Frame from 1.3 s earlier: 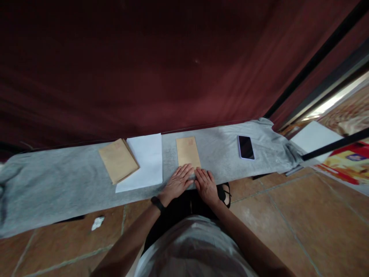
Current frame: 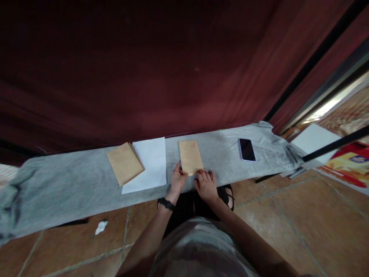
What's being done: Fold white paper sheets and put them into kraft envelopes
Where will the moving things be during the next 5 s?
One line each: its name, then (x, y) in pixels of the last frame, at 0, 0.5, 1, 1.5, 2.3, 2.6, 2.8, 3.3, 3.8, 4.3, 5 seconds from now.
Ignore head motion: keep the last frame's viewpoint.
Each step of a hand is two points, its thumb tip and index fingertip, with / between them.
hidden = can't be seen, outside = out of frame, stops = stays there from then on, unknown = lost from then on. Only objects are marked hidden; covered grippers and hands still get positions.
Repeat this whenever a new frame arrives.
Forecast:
kraft envelope: (190, 156) (200, 150) (194, 158) stops
left hand: (187, 173)/(182, 161) (194, 167)/(192, 161) (193, 172)/(191, 170) (185, 172)/(184, 166) (199, 152)/(200, 146) (200, 159)/(201, 152) (201, 165)/(202, 157) (201, 178)/(201, 166) (194, 191)/(196, 176) (195, 194)/(195, 177) (192, 194)/(192, 178)
right hand: (196, 181)/(196, 173) (204, 167)/(202, 170) (199, 174)/(197, 179) (199, 184)/(196, 174) (198, 184)/(196, 174) (199, 184)/(196, 174) (199, 184)/(196, 175) (199, 185)/(196, 175) (199, 185)/(196, 175) (200, 185)/(199, 173) (204, 185)/(202, 174)

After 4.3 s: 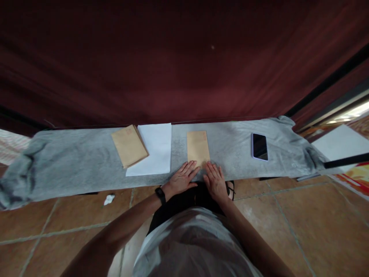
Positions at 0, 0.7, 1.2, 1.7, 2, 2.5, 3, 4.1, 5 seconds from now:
left hand: (197, 185)/(200, 169) (194, 185)/(196, 169) (193, 183)/(195, 169) (192, 182)/(196, 169) (193, 182)/(196, 169) (195, 180)/(196, 168) (207, 162)/(207, 152) (203, 175)/(205, 162) (199, 181)/(200, 167)
right hand: (204, 177)/(204, 165) (208, 178)/(207, 166) (198, 179)/(197, 169) (207, 177)/(207, 166) (197, 179)/(197, 168) (203, 177)/(202, 167) (203, 177)/(202, 167) (203, 177)/(202, 167) (206, 164)/(207, 160)

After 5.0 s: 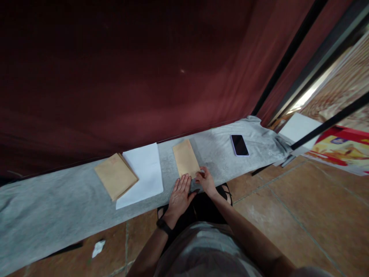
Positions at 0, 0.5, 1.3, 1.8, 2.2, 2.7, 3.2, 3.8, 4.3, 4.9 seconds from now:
kraft envelope: (186, 158) (204, 149) (217, 145) (215, 145) stops
white paper sheet: (142, 173) (142, 173) (142, 173) (142, 173) (142, 173) (142, 173) (141, 173) (141, 173) (183, 167) (185, 167)
left hand: (194, 193)/(191, 178) (193, 191)/(189, 178) (193, 191)/(189, 178) (193, 191)/(190, 179) (167, 184)/(160, 174) (164, 187)/(154, 179) (155, 186)/(157, 182) (151, 182)/(153, 178) (201, 182)/(203, 180) (182, 180)/(176, 172)
right hand: (197, 173)/(198, 170) (214, 161)/(216, 160) (231, 155)/(230, 151) (227, 156)/(226, 152) (203, 173)/(201, 166) (203, 174)/(201, 166) (204, 174)/(201, 166) (204, 174)/(201, 166) (207, 168)/(202, 167) (194, 179)/(191, 170)

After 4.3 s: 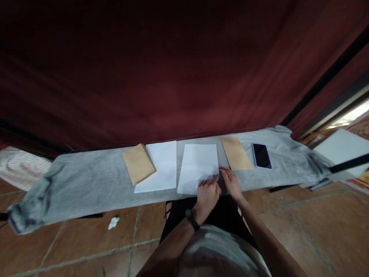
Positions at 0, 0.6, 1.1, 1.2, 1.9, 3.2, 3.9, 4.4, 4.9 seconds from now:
white paper sheet: (199, 167) (200, 167) (200, 168) (200, 168) (204, 166) (200, 156) (200, 163) stops
left hand: (215, 185)/(217, 184) (196, 179)/(191, 170) (191, 175)/(187, 166) (190, 174)/(186, 166) (195, 184)/(196, 172) (185, 180)/(181, 185) (195, 185)/(193, 187) (200, 192)/(202, 196) (217, 172)/(214, 163)
right hand: (223, 172)/(218, 170) (208, 181)/(206, 172) (209, 192)/(207, 179) (210, 196)/(206, 182) (223, 182)/(216, 179) (223, 138)/(222, 140) (213, 183)/(209, 173) (218, 187)/(210, 179) (217, 189)/(210, 180)

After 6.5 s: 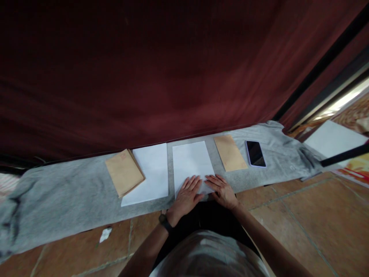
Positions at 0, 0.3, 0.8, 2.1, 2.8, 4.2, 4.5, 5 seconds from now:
white paper sheet: (193, 167) (193, 167) (195, 176) (193, 169) (192, 165) stops
left hand: (203, 196)/(204, 182) (190, 197)/(193, 186) (184, 208)/(188, 203) (178, 179)/(175, 180) (175, 167)/(173, 168) (193, 175)/(189, 165) (189, 177)/(186, 166) (188, 177)/(186, 166)
right hand: (213, 193)/(204, 183) (213, 190)/(205, 185) (217, 198)/(212, 196) (211, 173)/(212, 171) (208, 160)/(209, 157) (196, 173)/(193, 164) (199, 170)/(198, 161) (192, 173)/(191, 163)

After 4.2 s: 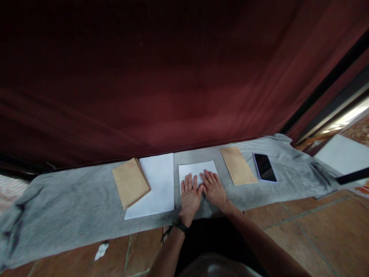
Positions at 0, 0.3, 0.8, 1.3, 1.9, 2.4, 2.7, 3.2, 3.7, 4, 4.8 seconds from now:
left hand: (200, 187)/(196, 177) (196, 189)/(192, 178) (195, 190)/(193, 178) (197, 189)/(193, 177) (197, 189)/(192, 177) (202, 195)/(196, 182) (210, 197)/(199, 185) (199, 201)/(189, 188) (196, 200)/(188, 189) (208, 189)/(201, 178) (194, 188)/(188, 177)
right hand: (203, 186)/(200, 175) (206, 182)/(205, 172) (199, 185)/(198, 175) (202, 171)/(202, 163) (205, 194)/(204, 182) (209, 194)/(211, 181) (210, 193)/(211, 181) (204, 196)/(202, 184) (211, 195)/(212, 182) (212, 196)/(213, 182) (200, 188)/(199, 178)

